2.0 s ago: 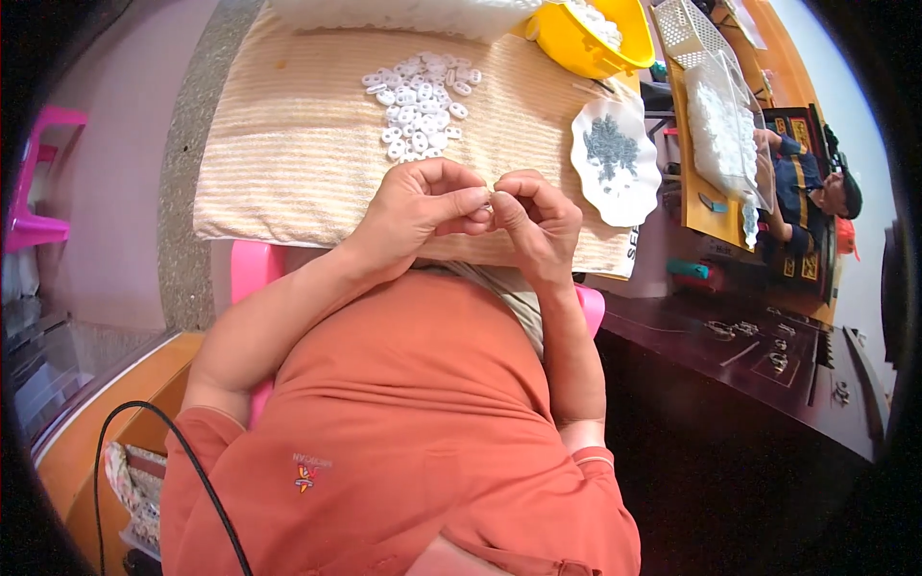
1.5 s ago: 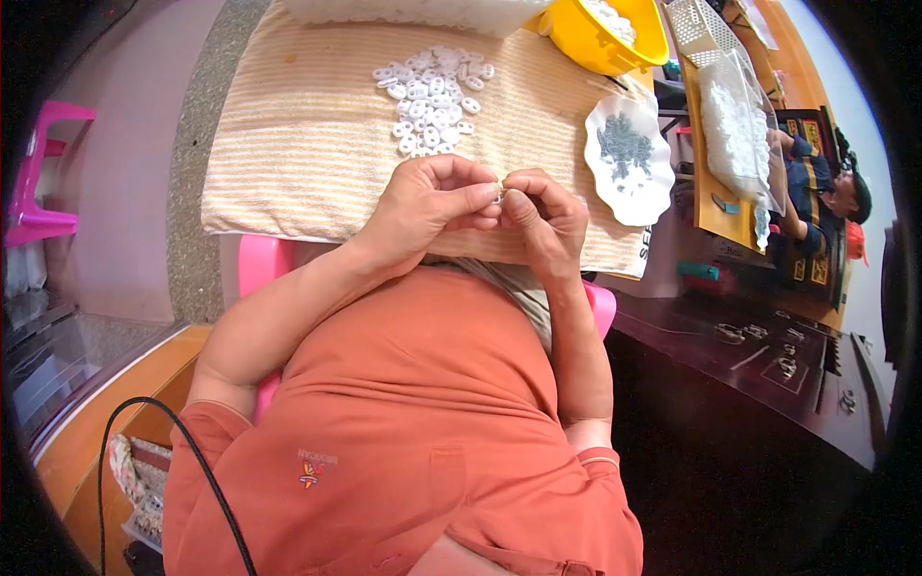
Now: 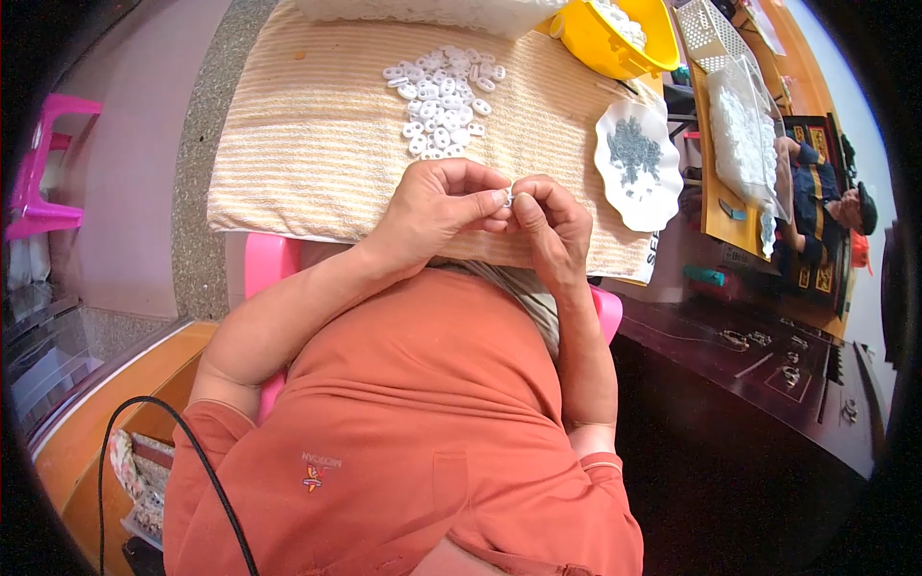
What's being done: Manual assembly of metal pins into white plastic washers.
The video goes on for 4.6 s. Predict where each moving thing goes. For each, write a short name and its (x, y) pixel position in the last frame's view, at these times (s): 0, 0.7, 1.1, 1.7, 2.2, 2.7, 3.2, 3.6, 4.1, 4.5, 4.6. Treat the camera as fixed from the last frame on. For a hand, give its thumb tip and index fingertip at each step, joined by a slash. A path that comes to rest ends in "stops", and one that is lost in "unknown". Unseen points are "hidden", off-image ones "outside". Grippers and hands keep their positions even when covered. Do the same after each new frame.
small white plastic insert: (507, 197) (505, 194) (508, 195) (502, 183) (493, 170) (492, 171) (492, 173) stops
tiny metal pin: (511, 193) (509, 191) (513, 190) (512, 179) (502, 166) (501, 168) (500, 171) (499, 172) (504, 177) stops
white oval two-hole washer: hidden hidden hidden hidden hidden hidden hidden (533, 154) (522, 168) stops
left hand: (499, 196)/(506, 186) (498, 196)/(504, 190) (499, 197)/(503, 190) (490, 181)/(496, 172) (482, 169)/(487, 159) unknown
right hand: (519, 196)/(513, 198) (513, 197)/(505, 203) (517, 195)/(508, 201) (530, 163)/(517, 159) (491, 115)/(493, 102) (530, 140)/(526, 128) (534, 150)/(526, 145) (540, 164)/(534, 143) (520, 182)/(519, 155) stops

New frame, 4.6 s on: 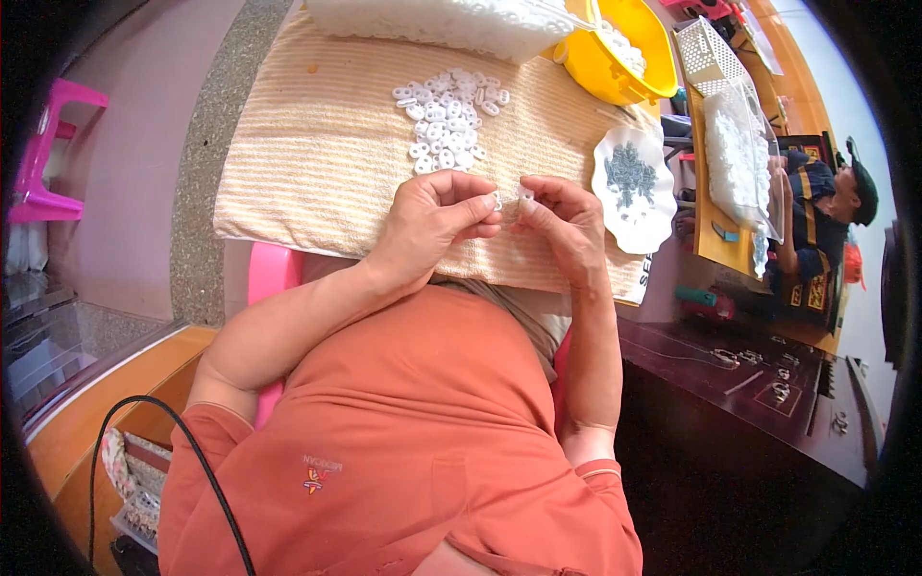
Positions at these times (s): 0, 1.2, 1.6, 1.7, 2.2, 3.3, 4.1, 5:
white oval two-hole washer: (524, 196) (521, 197) (519, 201) (519, 201) (517, 203) (512, 208) stops
right hand: (523, 205)/(522, 181) (520, 211)/(516, 183) (521, 213)/(514, 188) (521, 213)/(514, 188) (521, 215)/(514, 188) (515, 222)/(508, 193) (516, 222)/(507, 194) (517, 230)/(508, 198)

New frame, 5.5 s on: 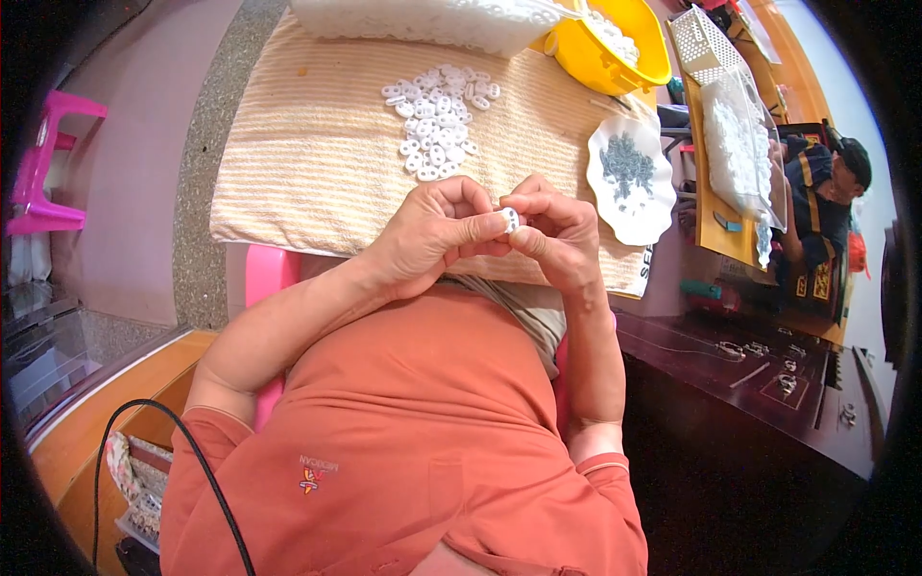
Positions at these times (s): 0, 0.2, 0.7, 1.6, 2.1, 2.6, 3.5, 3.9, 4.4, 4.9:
white oval two-hole washer: (509, 219) (506, 219) (521, 201) hidden hidden hidden hidden hidden hidden hidden
small white plastic insert: hidden hidden hidden hidden hidden (474, 167) (490, 203) (486, 199) (486, 203) (496, 214)
left hand: (499, 219)/(491, 217) (499, 218)/(492, 218) (496, 204)/(496, 209) (497, 204)/(495, 209) (477, 179)/(473, 188) (461, 162)/(463, 160) (484, 196)/(485, 194) (487, 202)/(488, 193) (489, 205)/(490, 200) unknown
right hand: (511, 237)/(506, 201) (508, 235)/(501, 206) (520, 206)/(522, 194) (600, 106)/(603, 91) (483, 158)/(483, 145) (486, 170)/(488, 169) (646, 215)/(648, 203) stops

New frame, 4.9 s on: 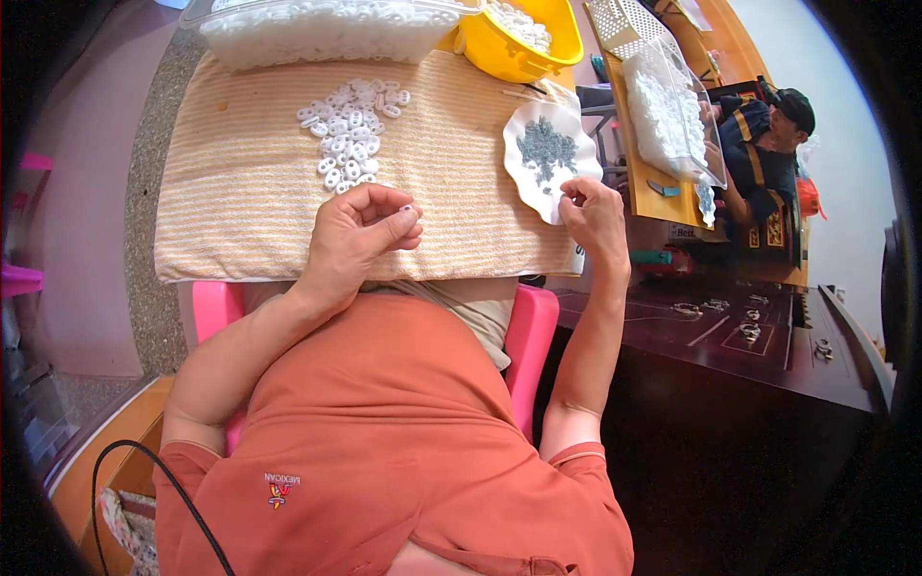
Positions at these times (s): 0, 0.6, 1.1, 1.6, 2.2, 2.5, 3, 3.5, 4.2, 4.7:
small white plastic insert: (415, 216) (428, 226) (436, 226) (431, 222) hidden hidden hidden hidden hidden hidden
right hand: (569, 196)/(570, 186) (514, 210)/(514, 197) (447, 236)/(445, 221) (441, 234)/(439, 218) (441, 227)/(436, 223) (441, 226)/(434, 228) (439, 225)/(433, 223) (438, 219)/(431, 218) (438, 222)/(431, 221) (538, 182)/(542, 179)

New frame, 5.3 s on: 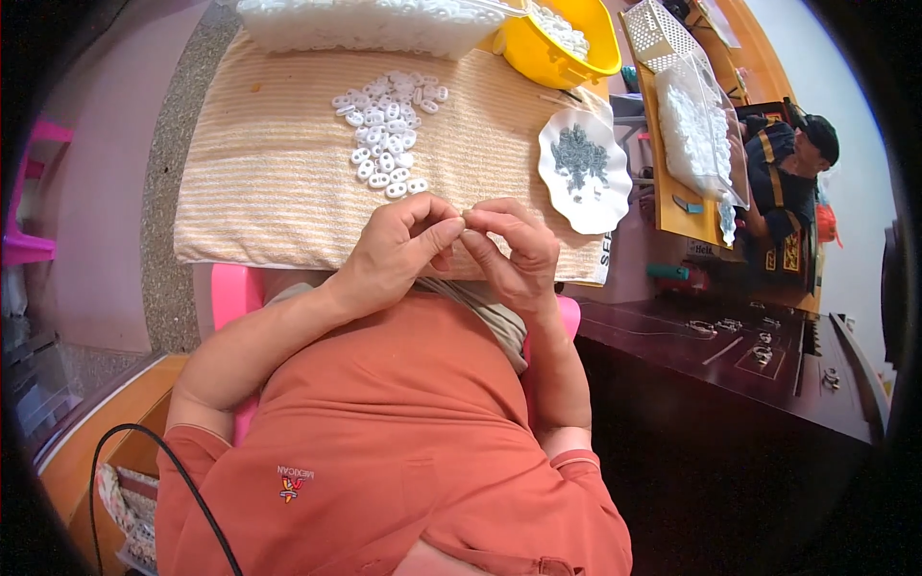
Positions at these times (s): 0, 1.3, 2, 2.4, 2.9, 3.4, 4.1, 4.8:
right hand: (468, 236)/(470, 218) (485, 212)/(482, 210) (482, 215)/(479, 213) (478, 219)/(476, 217) (474, 224)/(472, 220) stops

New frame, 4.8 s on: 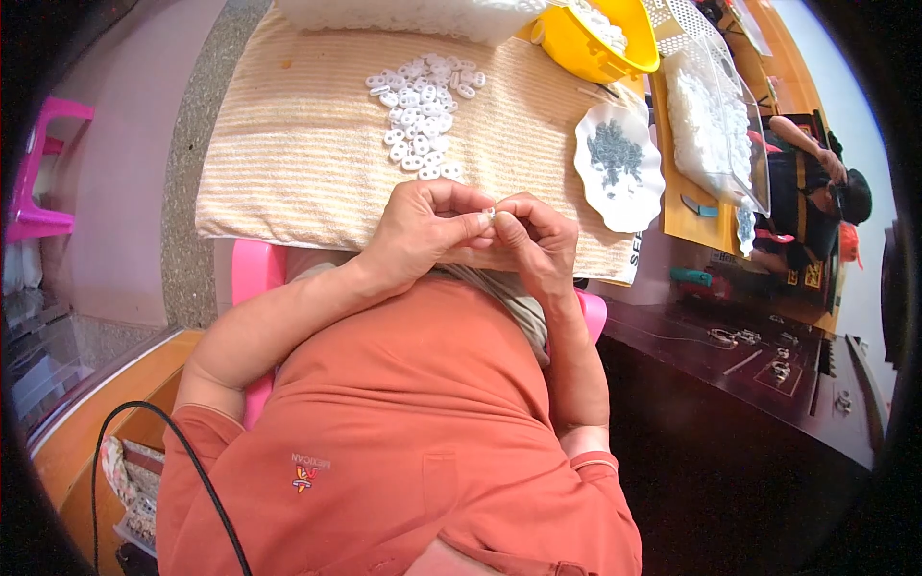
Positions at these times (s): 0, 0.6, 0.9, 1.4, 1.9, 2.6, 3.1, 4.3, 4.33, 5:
small white plastic insert: (487, 215) (492, 217) (495, 223) (494, 218) (494, 218) (488, 202) (433, 124) (447, 138) (447, 138) (461, 157)
white oval two-hole washer: hidden hidden hidden hidden hidden hidden hidden (454, 197) (454, 197) (499, 192)
left hand: (485, 219)/(491, 206) (489, 223)/(497, 211) (491, 228)/(501, 217) (489, 221)/(497, 211) (488, 220)/(497, 210) (475, 200)/(482, 186) (422, 129)/(429, 118) (435, 144)/(443, 132) (435, 144)/(443, 132) (447, 158)/(452, 147)
right hand: (501, 213)/(496, 216) (505, 218)/(501, 228) (506, 222)/(502, 234) (507, 224)/(499, 222) (507, 222)/(499, 219) (510, 219)/(503, 206) (479, 192)/(476, 177) (459, 203)/(463, 192) (459, 204)/(462, 192) (505, 202)/(501, 184)

